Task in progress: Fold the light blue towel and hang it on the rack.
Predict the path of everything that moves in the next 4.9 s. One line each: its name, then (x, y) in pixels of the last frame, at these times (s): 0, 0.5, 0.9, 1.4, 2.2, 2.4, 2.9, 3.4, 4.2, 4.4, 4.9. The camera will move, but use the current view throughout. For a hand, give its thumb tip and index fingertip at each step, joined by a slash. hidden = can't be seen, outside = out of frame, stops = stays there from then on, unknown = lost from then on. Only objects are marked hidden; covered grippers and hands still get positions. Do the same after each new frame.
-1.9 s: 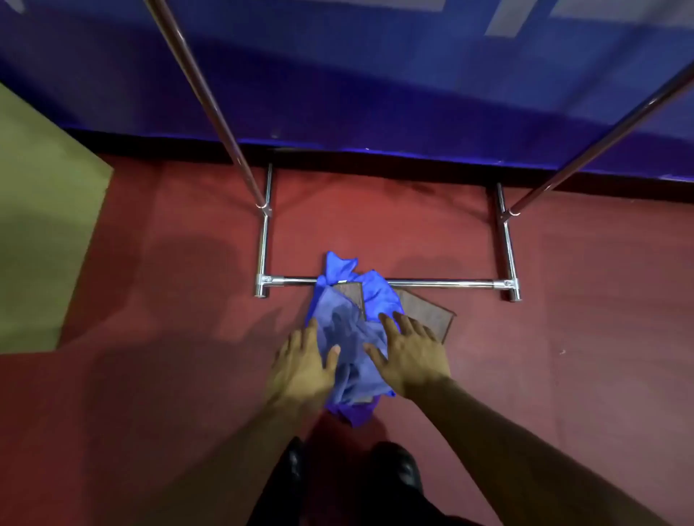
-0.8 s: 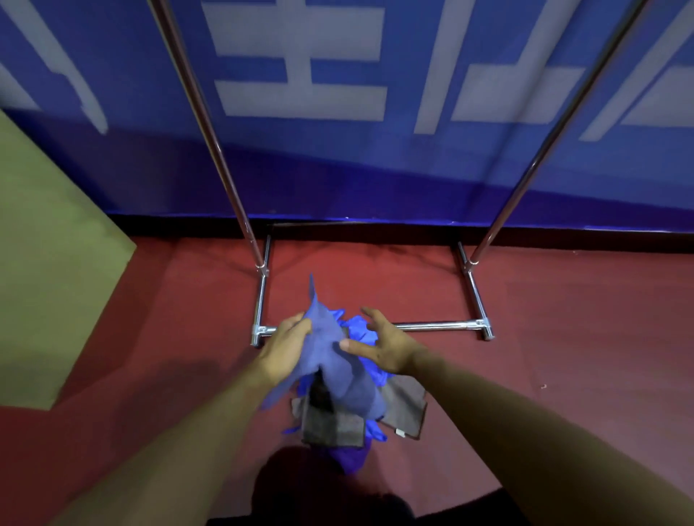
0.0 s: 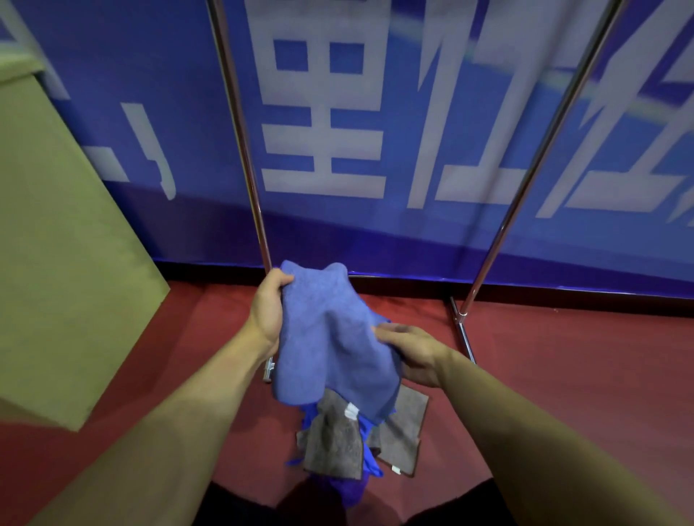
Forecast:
light blue towel: (331, 338) (335, 355) (340, 349) (337, 349) (345, 340) (351, 328) (351, 314) (352, 323) (352, 314) (357, 316) (357, 327)
left hand: (295, 276)/(313, 287) (279, 297)/(277, 305) (276, 298)/(279, 304) (273, 292)/(276, 300) (274, 297)/(274, 307) (283, 309)/(285, 305) (263, 282)/(263, 280) (274, 291)/(277, 287) (265, 278)/(273, 287) (277, 289)/(270, 292) (282, 302)/(289, 301)
right hand: (367, 333)/(361, 339) (392, 344)/(384, 346) (393, 338)/(393, 346) (397, 348)/(403, 357) (414, 301)/(425, 328) (419, 304)/(418, 314) (424, 290)/(421, 290) (429, 286)/(425, 296) (433, 279)/(441, 283) (433, 279)/(441, 275) (429, 288)/(429, 318)

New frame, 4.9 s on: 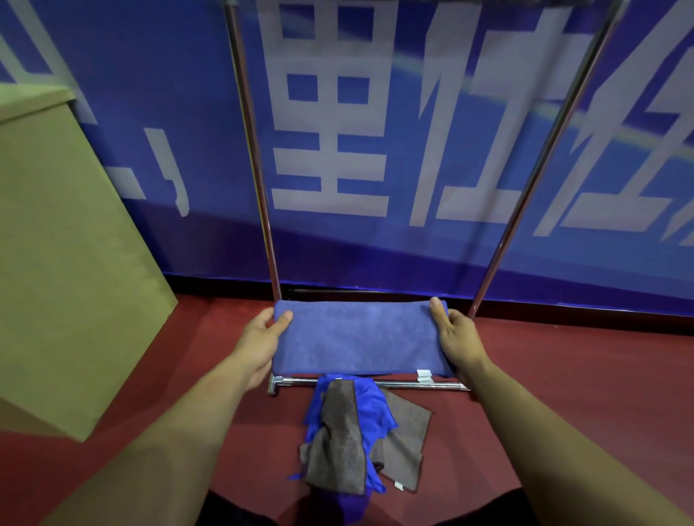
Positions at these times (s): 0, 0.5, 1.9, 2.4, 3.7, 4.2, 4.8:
light blue towel: (361, 338) (362, 331) (358, 319) (301, 388) (354, 341) (328, 316) (332, 318)
left hand: (291, 314)/(297, 313) (295, 318)/(298, 321) (289, 299)/(292, 293) (334, 365)/(336, 353) (357, 317)/(361, 316) (327, 284)/(338, 310) (328, 285)/(334, 318)
right hand: (430, 301)/(430, 331) (423, 318)/(424, 323) (421, 321)/(428, 314) (359, 365)/(358, 335) (374, 302)/(371, 313) (364, 306)/(370, 307) (361, 304)/(364, 311)

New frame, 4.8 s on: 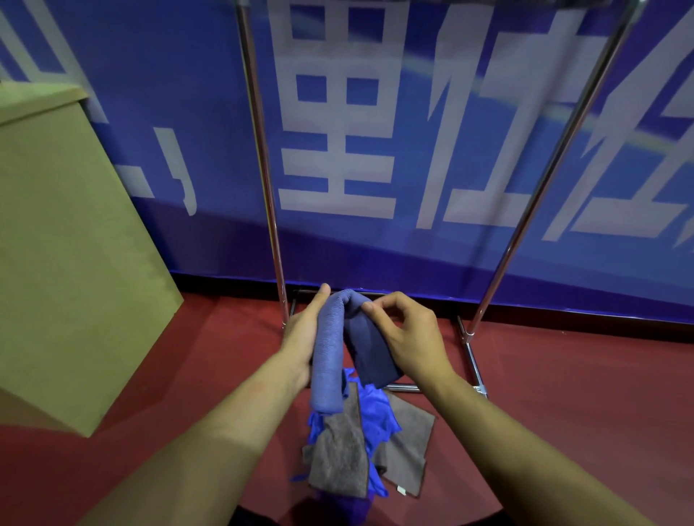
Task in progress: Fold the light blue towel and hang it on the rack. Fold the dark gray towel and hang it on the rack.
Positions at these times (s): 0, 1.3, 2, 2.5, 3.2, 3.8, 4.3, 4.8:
light blue towel: (338, 320) (351, 250) outside (312, 9) (306, 18) stops
dark gray towel: (340, 447) (340, 447) (340, 447) (340, 447) (340, 447) (340, 447) (340, 447) (348, 432)
left hand: (335, 287)/(340, 320) (354, 260)/(357, 243) outside (279, 24)/(290, 21) (282, 156)/(282, 148) (330, 391)/(334, 388) (320, 411)/(323, 420) (347, 413)/(352, 430)
right hand: (367, 307)/(371, 314) (358, 261)/(340, 254) outside (351, 2)/(336, 6) (359, 122)/(373, 112) (366, 399)/(372, 392) (356, 420)/(368, 419) (349, 416)/(351, 431)

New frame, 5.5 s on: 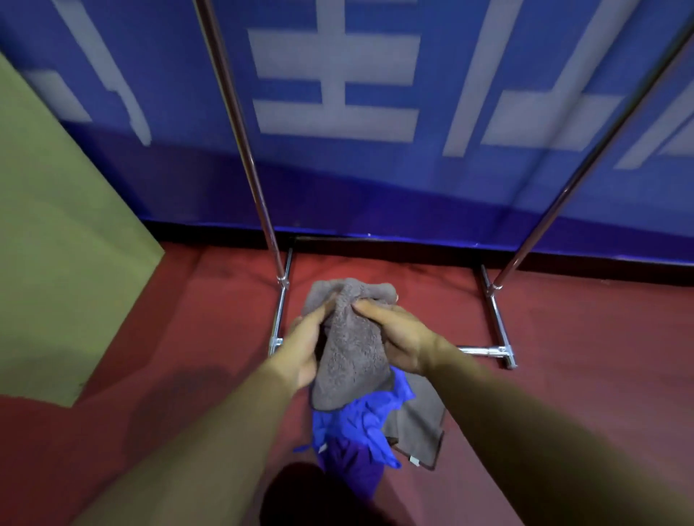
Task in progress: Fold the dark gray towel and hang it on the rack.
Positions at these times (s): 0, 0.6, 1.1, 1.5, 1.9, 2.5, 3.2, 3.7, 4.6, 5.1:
dark gray towel: (350, 342) (356, 369) (369, 337) (378, 337) (372, 340) (384, 329) (385, 303) (385, 309) (383, 319) (378, 309)
left hand: (344, 302)/(355, 310) (255, 303)/(272, 304) (284, 288)/(254, 280) (260, 321)/(257, 300) (270, 295)/(259, 292) (265, 293)/(261, 276) (247, 267)/(240, 251) (245, 264)/(239, 250) (270, 286)/(256, 252) (260, 279)/(254, 254)
right hand: (351, 309)/(340, 314) (415, 291)/(410, 303) (447, 280)/(436, 288) (460, 292)/(446, 285) (483, 276)/(476, 262) (503, 270)/(498, 259) (525, 255)/(530, 237) (530, 258)/(533, 243) (502, 283)/(515, 252) (518, 270)/(523, 246)

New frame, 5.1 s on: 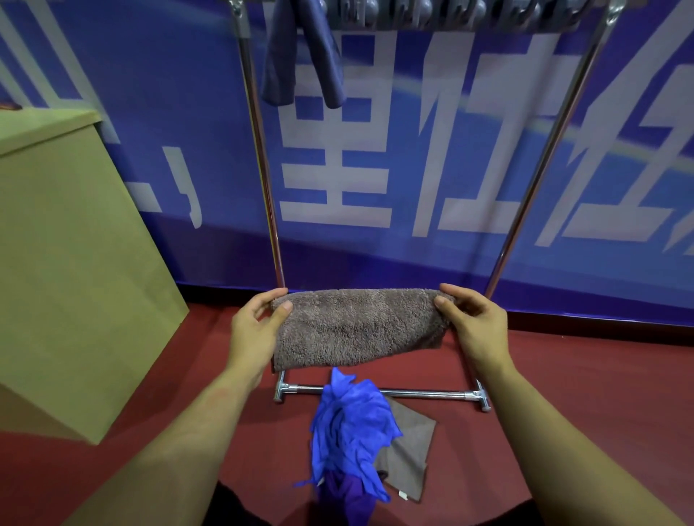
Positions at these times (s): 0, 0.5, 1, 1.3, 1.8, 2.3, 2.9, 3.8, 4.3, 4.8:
dark gray towel: (360, 324) (366, 330) (366, 331) (365, 332) (365, 341) (361, 332) (364, 320) (366, 321) stops
left hand: (291, 307)/(287, 293) (292, 302)/(290, 291) (303, 315)/(291, 285) (301, 319)/(270, 285) (298, 329)/(306, 326) (294, 314)/(297, 309) (287, 303)/(287, 293) (301, 311)/(287, 292) (301, 309)/(293, 299) (297, 314)/(295, 307)
right hand: (439, 301)/(442, 287) (438, 304)/(444, 283) (432, 311)/(452, 286) (433, 315)/(430, 309) (434, 310)/(433, 311) (432, 313)/(431, 303) (443, 300)/(442, 297) (429, 307)/(442, 291) (432, 304)/(444, 292) (434, 312)/(442, 296)

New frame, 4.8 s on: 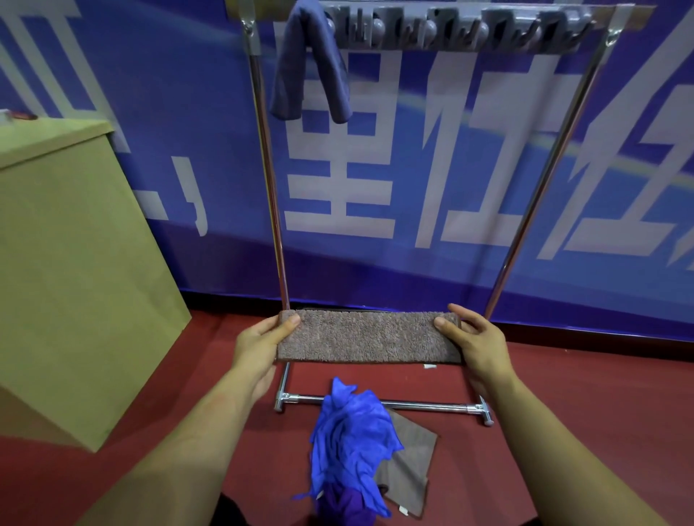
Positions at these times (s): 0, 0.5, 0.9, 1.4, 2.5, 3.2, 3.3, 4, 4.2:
dark gray towel: (369, 336) (332, 375) (327, 396) (357, 397) (342, 358) (347, 360) (346, 361) (368, 342) (368, 339)
left hand: (300, 323)/(299, 317) (323, 336)/(319, 327) (347, 365)/(344, 352) (350, 345)/(346, 329) (347, 320)/(339, 304) (345, 322)/(342, 304) (347, 322)/(341, 305) (366, 336)/(370, 321) (366, 337)/(372, 319)
right hand: (436, 324)/(445, 308) (410, 357)/(415, 337) (368, 380)/(369, 351) (355, 395)/(360, 391) (386, 326)/(387, 331) (373, 324)/(368, 333) (363, 331)/(363, 332) (372, 331)/(373, 322) (373, 325)/(368, 320)

